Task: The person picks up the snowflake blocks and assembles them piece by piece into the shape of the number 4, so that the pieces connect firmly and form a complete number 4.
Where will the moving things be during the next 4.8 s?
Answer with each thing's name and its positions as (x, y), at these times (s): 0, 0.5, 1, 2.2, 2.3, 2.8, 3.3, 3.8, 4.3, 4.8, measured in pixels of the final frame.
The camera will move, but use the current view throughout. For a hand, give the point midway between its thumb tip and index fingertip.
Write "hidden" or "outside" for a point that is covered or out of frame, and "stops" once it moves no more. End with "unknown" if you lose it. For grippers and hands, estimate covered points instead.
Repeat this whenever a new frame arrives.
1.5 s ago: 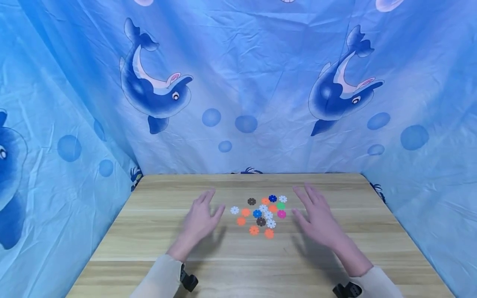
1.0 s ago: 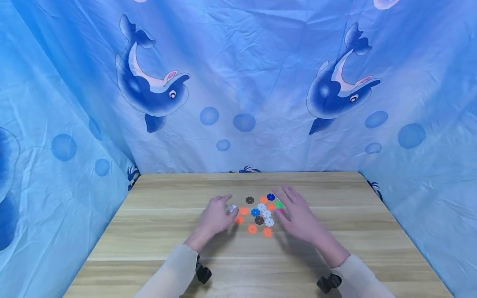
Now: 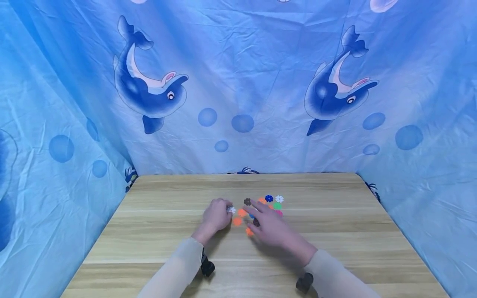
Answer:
white snowflake block: (232, 211) (231, 211) (230, 212) (238, 192) (239, 191) (242, 192) (242, 193) (245, 194) (245, 189) (239, 188)
orange snowflake block: (237, 221) (237, 222) (238, 223) (248, 190) (248, 191) (250, 192) (250, 193) (253, 196) (253, 191) (249, 188)
left hand: (227, 211) (226, 213) (224, 213) (233, 192) (234, 192) (236, 192) (238, 194) (242, 195) (244, 192) (238, 191)
right hand: (242, 218) (233, 227) (236, 234) (248, 194) (248, 195) (251, 196) (251, 198) (255, 202) (253, 197) (263, 194)

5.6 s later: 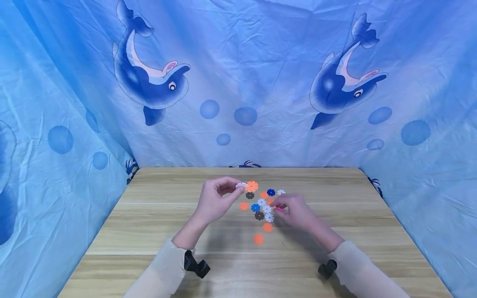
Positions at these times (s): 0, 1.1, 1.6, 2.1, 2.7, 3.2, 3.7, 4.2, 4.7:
white snowflake block: (269, 217) (269, 218) (270, 216) (275, 200) (270, 189) stops
left hand: (240, 189) (244, 191) (243, 191) (242, 191) (244, 191) stops
right hand: (268, 211) (267, 222) (270, 222) (270, 203) (268, 191) stops

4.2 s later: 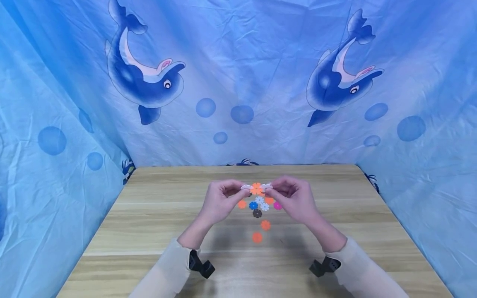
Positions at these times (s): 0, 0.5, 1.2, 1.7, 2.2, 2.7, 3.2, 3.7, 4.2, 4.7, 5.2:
white snowflake block: (246, 189) (245, 188) (240, 186) (241, 186) (241, 186) (241, 187) (235, 184) (239, 187) (248, 182) (247, 184) (248, 189)
orange snowflake block: (256, 189) (255, 188) (251, 186) (251, 186) (252, 187) (251, 187) (245, 185) (249, 188) (258, 183) (257, 185) (258, 190)
white snowflake block: (266, 187) (266, 187) (261, 185) (261, 186) (262, 186) (262, 186) (255, 184) (260, 187) (269, 183) (268, 184) (269, 189)
orange snowflake block: (266, 225) (266, 225) (266, 225) (266, 225) (265, 225) (266, 223) (269, 210) (272, 186) (281, 181) (277, 181) (278, 188)
left hand: (247, 192) (245, 191) (240, 189) (241, 189) (241, 190) (240, 190) (234, 188) (238, 190) (247, 186) (246, 188) (247, 192)
right hand: (265, 192) (262, 191) (264, 204) (260, 223) (260, 228) (260, 227) (264, 214) (272, 191) (282, 189) (278, 189) (276, 195)

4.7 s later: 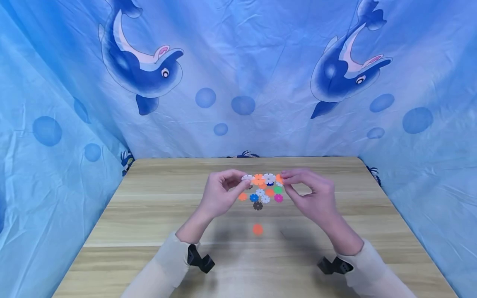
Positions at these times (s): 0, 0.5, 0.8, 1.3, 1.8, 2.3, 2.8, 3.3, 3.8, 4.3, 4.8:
white snowflake block: (265, 199) (265, 199) (265, 199) (265, 199) (265, 199) (265, 199) (265, 199) (265, 199) (265, 203) (274, 193) (281, 176)
right hand: (280, 184) (277, 191) (278, 192) (277, 183) (275, 182) (269, 191) (263, 196) (261, 200) (259, 205) (267, 195) (273, 175)

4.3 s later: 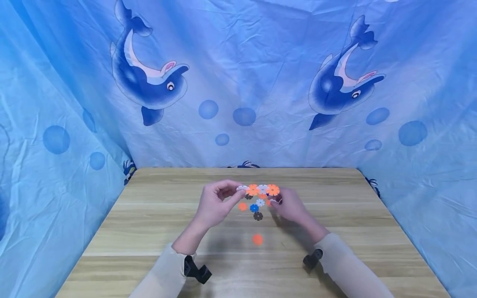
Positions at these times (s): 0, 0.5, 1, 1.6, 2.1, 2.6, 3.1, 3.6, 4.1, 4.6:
white snowflake block: (274, 201) (280, 183) (282, 180) (286, 186) (286, 187) (283, 187) (282, 186) (280, 186) (279, 182) (284, 180)
right hand: (267, 204) (273, 183) (278, 180) (282, 187) (281, 187) (278, 188) (279, 189) (278, 188) (276, 186) (279, 182)

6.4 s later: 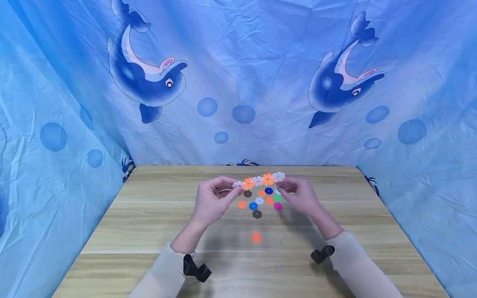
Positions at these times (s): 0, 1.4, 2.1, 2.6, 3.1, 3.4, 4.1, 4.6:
orange snowflake block: (270, 200) (270, 201) (274, 204) (280, 192) (290, 173) (290, 174) (290, 178) (288, 181)
right hand: (273, 189) (265, 204) (268, 208) (279, 188) (291, 177) (291, 178) (290, 182) (288, 186)

